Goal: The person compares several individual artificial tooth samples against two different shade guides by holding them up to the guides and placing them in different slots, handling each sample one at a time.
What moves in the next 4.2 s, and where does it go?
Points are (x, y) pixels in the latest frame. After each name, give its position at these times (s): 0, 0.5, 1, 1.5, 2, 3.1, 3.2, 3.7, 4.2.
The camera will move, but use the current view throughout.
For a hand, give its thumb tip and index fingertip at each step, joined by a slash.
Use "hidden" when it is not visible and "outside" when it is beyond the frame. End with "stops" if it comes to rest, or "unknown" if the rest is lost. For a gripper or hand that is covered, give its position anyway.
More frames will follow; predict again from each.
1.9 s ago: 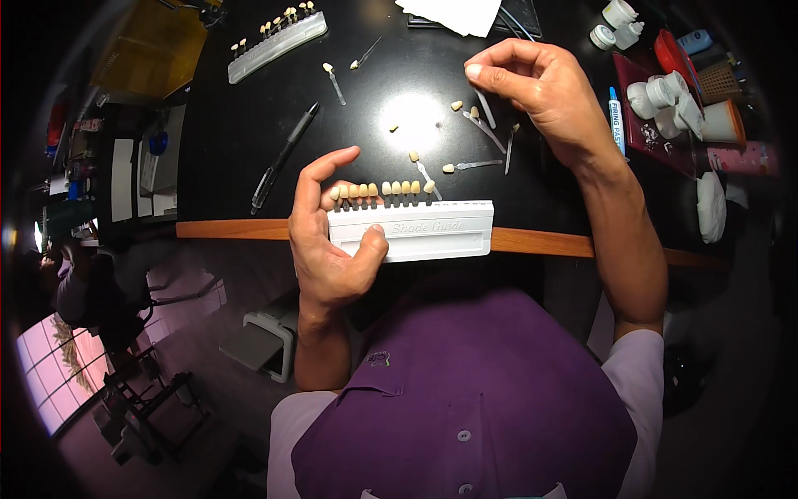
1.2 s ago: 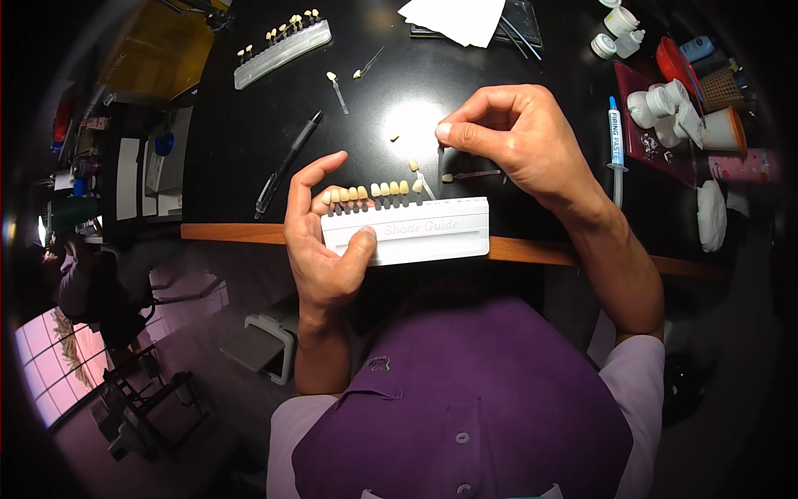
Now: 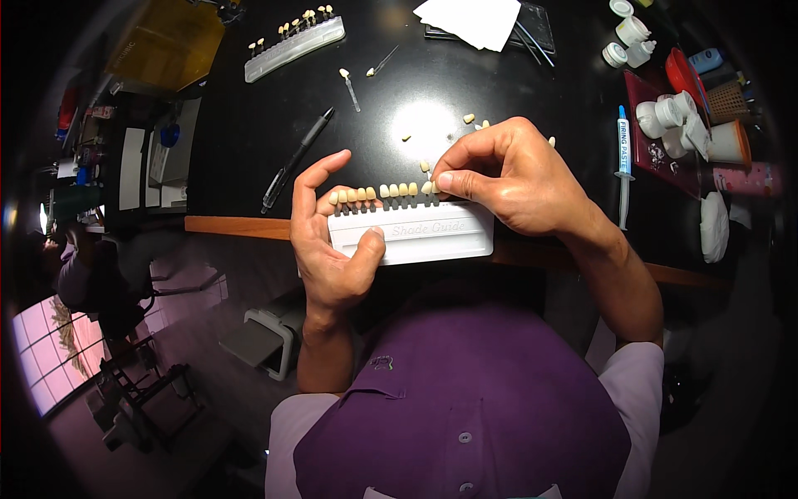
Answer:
white shade guide holder: (413, 233) (416, 248) (412, 250) (413, 245) (413, 239) (411, 244) (412, 243) (409, 233) (410, 233)
tooth sample tab: (436, 188) (446, 209) (443, 214) (442, 207) (439, 196) (449, 205) (447, 205) (439, 192) (443, 190)
tooth sample tab: (493, 139) (493, 139) (493, 139) (486, 130) (452, 170) (551, 162) stops
tooth sample tab: (475, 124) (475, 124) (475, 124) (475, 124) (475, 124) (475, 124) (475, 124) (473, 122) (452, 179)
left hand: (371, 227)/(340, 150) (375, 235)/(347, 149) (372, 238)/(344, 152) (371, 234)/(344, 150) (372, 228)/(341, 149) (371, 231)/(334, 147) (371, 230)/(333, 147) (364, 228)/(323, 150) (367, 227)/(325, 148)
right hand: (441, 177)/(435, 176) (487, 94)/(478, 86) (516, 99)/(508, 89) (493, 122)/(493, 113) (462, 149)/(458, 142) (542, 99)/(534, 87) (522, 109)/(517, 98) (478, 99)/(479, 96) (461, 156)/(455, 150)

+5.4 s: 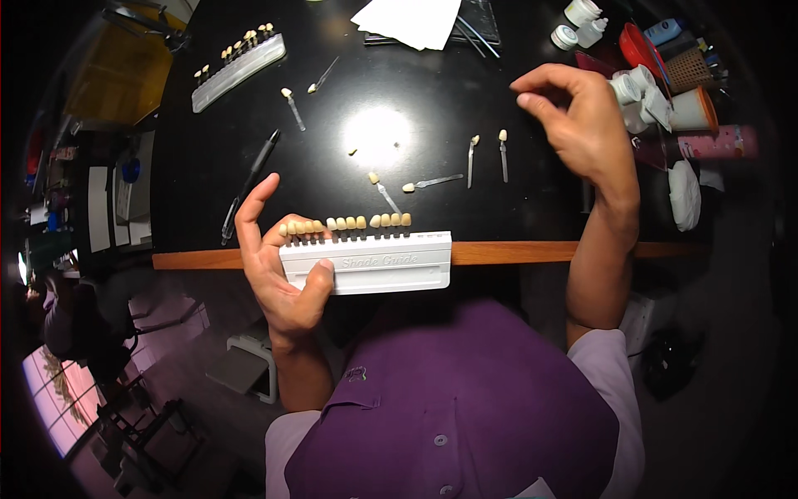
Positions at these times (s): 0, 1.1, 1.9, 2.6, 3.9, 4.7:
tooth sample tab: (395, 222) (394, 207) (399, 226) (403, 228) (393, 217) (406, 234)
tooth sample tab: (407, 222) (407, 206) (407, 225) (410, 227) (406, 215) (416, 234)
tooth sample tab: (471, 160) (441, 162) (476, 140) stops
left hand: (320, 256)/(267, 174) (324, 248)/(279, 170) (324, 259)/(275, 182) (325, 262)/(276, 183) (326, 256)/(275, 180) (328, 265)/(281, 183)
right hand: (525, 92)/(518, 82) (457, 133)/(448, 140) (481, 109)/(480, 113) (519, 85)/(514, 72) (517, 111)/(514, 101) (514, 110)/(510, 100)

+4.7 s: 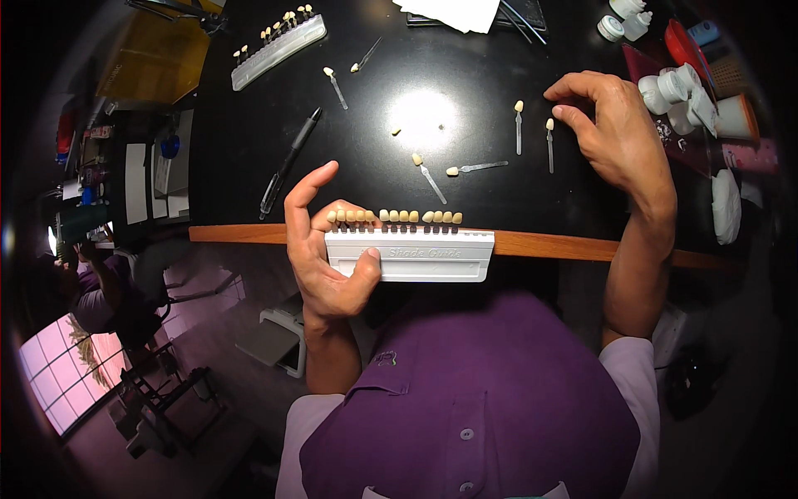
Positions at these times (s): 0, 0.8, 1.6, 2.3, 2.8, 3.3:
tooth sample tab: (448, 220) (428, 216) (446, 214) (448, 218) (450, 218) (443, 207)
tooth sample tab: (550, 143) (550, 143) (550, 144) (520, 119) (516, 119) (511, 119)
tooth sample tab: (458, 221) (437, 217) (456, 215) (457, 219) (460, 219) (453, 208)
tooth sample tab: (405, 130) (405, 130) (405, 130) (405, 130) (405, 130) (494, 63)
right hand: (562, 100)/(557, 89) (571, 108)/(563, 99) (556, 117)/(558, 104) (550, 115)/(560, 113) (425, 110)/(408, 101) (513, 37)/(501, 34)

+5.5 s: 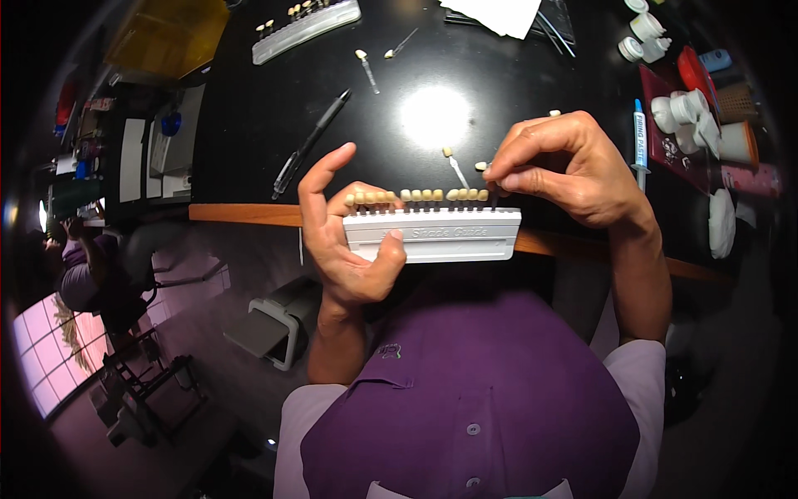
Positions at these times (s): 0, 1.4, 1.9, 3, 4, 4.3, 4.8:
white shade guide holder: (433, 236) (430, 242) (430, 251) (425, 248) (428, 221) stops
tooth sample tab: (473, 197) (470, 205) (473, 220) (463, 215) (459, 176) stops
tooth sample tab: (483, 197) (479, 206) (482, 224) (472, 218) (469, 176) stops
tooth sample tab: (493, 193) (496, 209) (496, 227) (488, 222) (484, 176) stops
tooth sample tab: (455, 166) (455, 166) (455, 166) (455, 166) (513, 133) (499, 157) (492, 177)
left hand: (392, 225)/(341, 143) (382, 223)/(349, 130) (383, 231)/(354, 131) (379, 227)/(347, 132) (381, 211)/(343, 127) (381, 210)/(340, 127) (379, 215)/(332, 130)
right hand: (506, 180)/(493, 174) (506, 200)/(504, 190) (554, 94)/(548, 85) (465, 118)/(460, 107) (512, 103)/(514, 104) (502, 126)/(505, 128) (584, 80)/(578, 73)

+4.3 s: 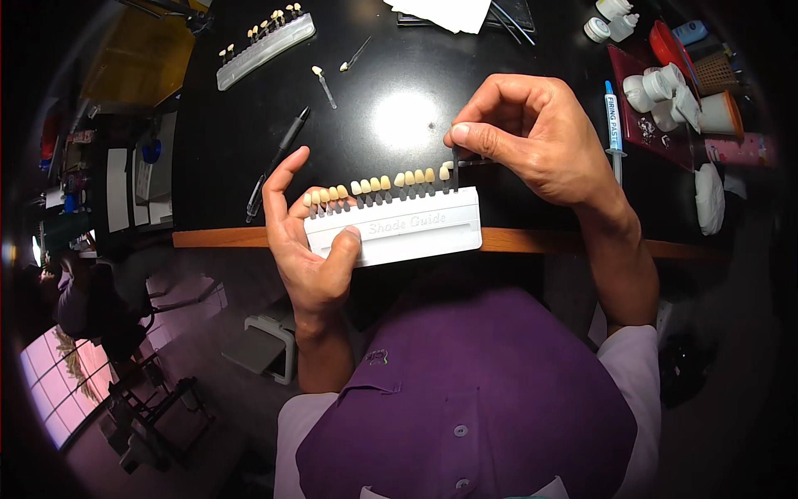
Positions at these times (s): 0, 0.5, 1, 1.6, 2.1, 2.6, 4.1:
tooth sample tab: (420, 180) (417, 185) (404, 188) (405, 188) (408, 189) (410, 187) (420, 183)
tooth sample tab: (430, 178) (428, 183) (414, 188) (416, 188) (418, 189) (420, 188) (430, 181)
tooth sample tab: (504, 118) (504, 118) (504, 118) (504, 118) (504, 118) (497, 109) (464, 178)
tooth sample tab: (445, 177) (444, 181) (430, 185) (430, 186) (433, 187) (434, 186) (444, 180)
tooth sample tab: (455, 161) (454, 180) (442, 184) (442, 186) (444, 186) (446, 184) (454, 179)
right hand: (456, 128)/(462, 130) (541, 69)/(535, 62) (533, 114)/(537, 103) (534, 101)/(538, 103) (531, 93)/(533, 89) (517, 93)/(523, 89) (474, 163)/(457, 161)

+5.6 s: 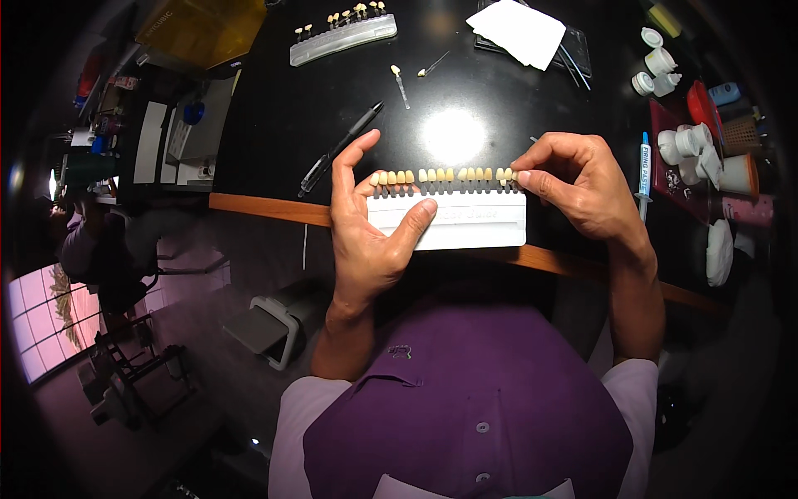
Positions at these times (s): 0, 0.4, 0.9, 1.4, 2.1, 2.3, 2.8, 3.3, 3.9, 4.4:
white shade guide holder: (448, 220) (451, 213) (449, 214) (450, 213) (387, 211) (410, 200) (441, 191) (466, 191) (451, 192) (451, 192)
tooth sample tab: (480, 177) (476, 170) (478, 170) (479, 170) (399, 171) (426, 160) (466, 155) (487, 156) (473, 157) (473, 157)
tooth sample tab: (534, 140) (534, 140) (534, 140) (551, 149) (552, 153) (552, 153) (549, 152) (565, 148) stops
tooth sample tab: (489, 177) (485, 169) (487, 170) (488, 169) (410, 169) (435, 158) (477, 155) (495, 156) (483, 156) (483, 156)
tooth sample tab: (515, 180) (515, 169) (512, 169) (514, 169) (440, 164) (464, 155) (499, 156) (522, 160) (508, 158) (508, 158)
tooth sample tab: (501, 177) (497, 169) (497, 169) (499, 168) (423, 166) (448, 156) (486, 155) (506, 158) (493, 156) (493, 156)
tooth sample tab: (509, 177) (506, 168) (504, 168) (507, 168) (432, 164) (457, 155) (493, 155) (514, 158) (501, 157) (501, 157)
left hand: (433, 198)/(378, 131) (431, 195)/(376, 132) (435, 196)/(379, 133) (439, 196)/(383, 133) (359, 205)/(311, 150) (379, 192)/(341, 136) (411, 175)/(393, 132) (436, 175)/(416, 131) (275, 45)/(256, 42) (290, 33)/(264, 40)
right hand: (523, 173)/(519, 170) (531, 166)/(519, 152) (570, 133)/(568, 122) (568, 146)/(564, 136) (580, 150)/(577, 145) (583, 155)/(579, 149) (570, 157)/(573, 152) (582, 152)/(587, 151) stops

